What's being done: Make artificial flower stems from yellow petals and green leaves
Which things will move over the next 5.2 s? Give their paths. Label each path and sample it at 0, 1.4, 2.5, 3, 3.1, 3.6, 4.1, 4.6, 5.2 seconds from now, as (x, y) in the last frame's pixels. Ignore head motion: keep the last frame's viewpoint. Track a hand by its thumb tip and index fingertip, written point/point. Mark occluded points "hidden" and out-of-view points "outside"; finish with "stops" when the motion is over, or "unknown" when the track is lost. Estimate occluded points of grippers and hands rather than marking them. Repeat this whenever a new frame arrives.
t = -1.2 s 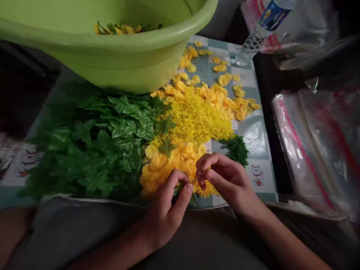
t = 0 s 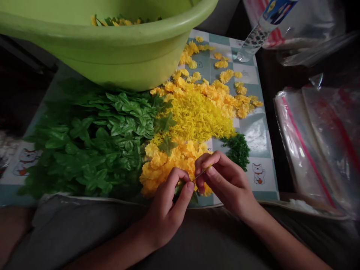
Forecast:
right hand: (208, 168)/(206, 170) (208, 170)/(207, 174) (195, 181)/(195, 189) (203, 176)/(204, 178) (206, 174)/(205, 177) (209, 171)/(210, 172) (204, 175)/(204, 177) (209, 170)/(210, 170) (205, 172)/(208, 174)

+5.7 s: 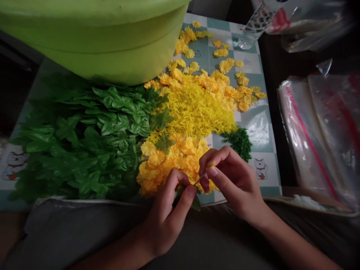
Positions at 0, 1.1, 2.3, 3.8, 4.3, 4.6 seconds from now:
wire flower stem with green leaf: (193, 187) (194, 189) (190, 179) (191, 188) stops
left hand: (191, 186)/(192, 193) (190, 185)/(190, 194) (183, 184)/(187, 191) (191, 181)/(187, 190) stops
right hand: (209, 169)/(213, 170) (208, 170)/(214, 172) (209, 173)/(214, 176) (194, 183)/(200, 182) (200, 176)/(206, 176) (205, 170)/(211, 171)

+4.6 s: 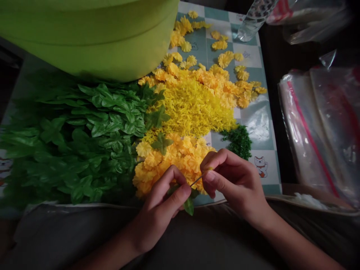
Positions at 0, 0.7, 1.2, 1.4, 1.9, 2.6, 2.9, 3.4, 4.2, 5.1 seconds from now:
wire flower stem with green leaf: (189, 192) (181, 182) (181, 182) (181, 182) (181, 182) (180, 182) (181, 183) (183, 183) (187, 187) (185, 185)
left hand: (188, 182)/(183, 193) (179, 183)/(180, 191) (177, 185)/(179, 190) (177, 186)/(179, 190) (178, 186)/(180, 191) (179, 186)/(180, 192) (181, 186)/(184, 193) (184, 185)/(187, 192) (184, 186)/(183, 189) (186, 183)/(194, 192)
right hand: (203, 174)/(209, 174) (204, 175)/(205, 172) (212, 168)/(204, 168) (211, 164)/(205, 170) (208, 170)/(205, 170) (202, 176)/(204, 171) (200, 175)/(201, 172) (197, 176)/(201, 177) (187, 190)/(195, 188) (188, 189)/(194, 182)

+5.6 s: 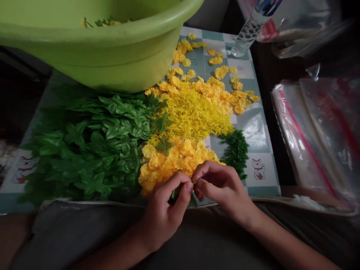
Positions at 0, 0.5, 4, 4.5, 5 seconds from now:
wire flower stem with green leaf: (188, 186) outside (141, 105) (167, 80) (173, 151)
left hand: (191, 184)/(196, 198) outside (165, 123)/(153, 101) (175, 116)/(169, 88) (177, 160)/(174, 143)
right hand: (193, 187)/(197, 183) outside (297, 136)/(300, 129) unknown

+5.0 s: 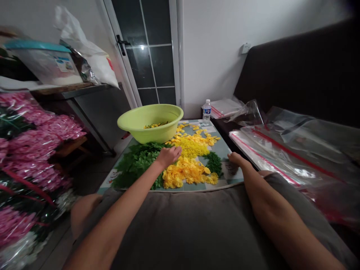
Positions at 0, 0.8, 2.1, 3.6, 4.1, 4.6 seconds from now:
wire flower stem with green leaf: (178, 150) (149, 154) (178, 165) hidden hidden (182, 169)
yellow fabric petal: hidden (189, 165) (189, 155) (202, 125) (202, 150) (196, 156)
left hand: (179, 152)/(178, 148) (151, 152)/(152, 156) (178, 161)/(180, 168) unknown
right hand: (225, 156)/(227, 156) (186, 169)/(188, 161) (188, 153)/(185, 156) (200, 123)/(202, 126) (201, 151)/(203, 143) (194, 159)/(193, 155)

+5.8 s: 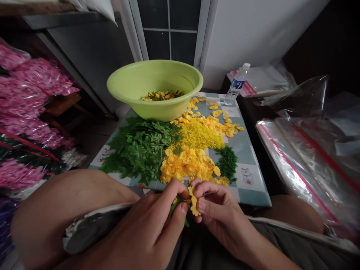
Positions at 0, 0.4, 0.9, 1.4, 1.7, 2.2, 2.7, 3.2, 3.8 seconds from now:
wire flower stem with green leaf: (181, 205) (178, 209) (173, 213) (174, 213) (172, 207) (177, 216) (177, 220) (176, 256) (178, 224)
yellow fabric petal: (193, 202) (188, 206) (183, 207) (187, 211) (182, 203) (190, 210) (190, 223) (191, 256) (191, 224)
left hand: (181, 206)/(186, 193) (165, 225)/(180, 192) (182, 213)/(192, 210) (184, 205)/(186, 219) (194, 213)/(200, 206) (181, 218)/(186, 226) (176, 229)/(191, 232) (169, 234)/(170, 268) (178, 233)/(193, 230)
right hand: (197, 205)/(199, 196) (191, 211)/(194, 201) (182, 219)/(188, 206) (188, 207)/(187, 203) (185, 207)/(180, 204) (193, 220)/(194, 208) (195, 230)/(199, 225) (195, 260)/(198, 245) (193, 232)/(195, 219)

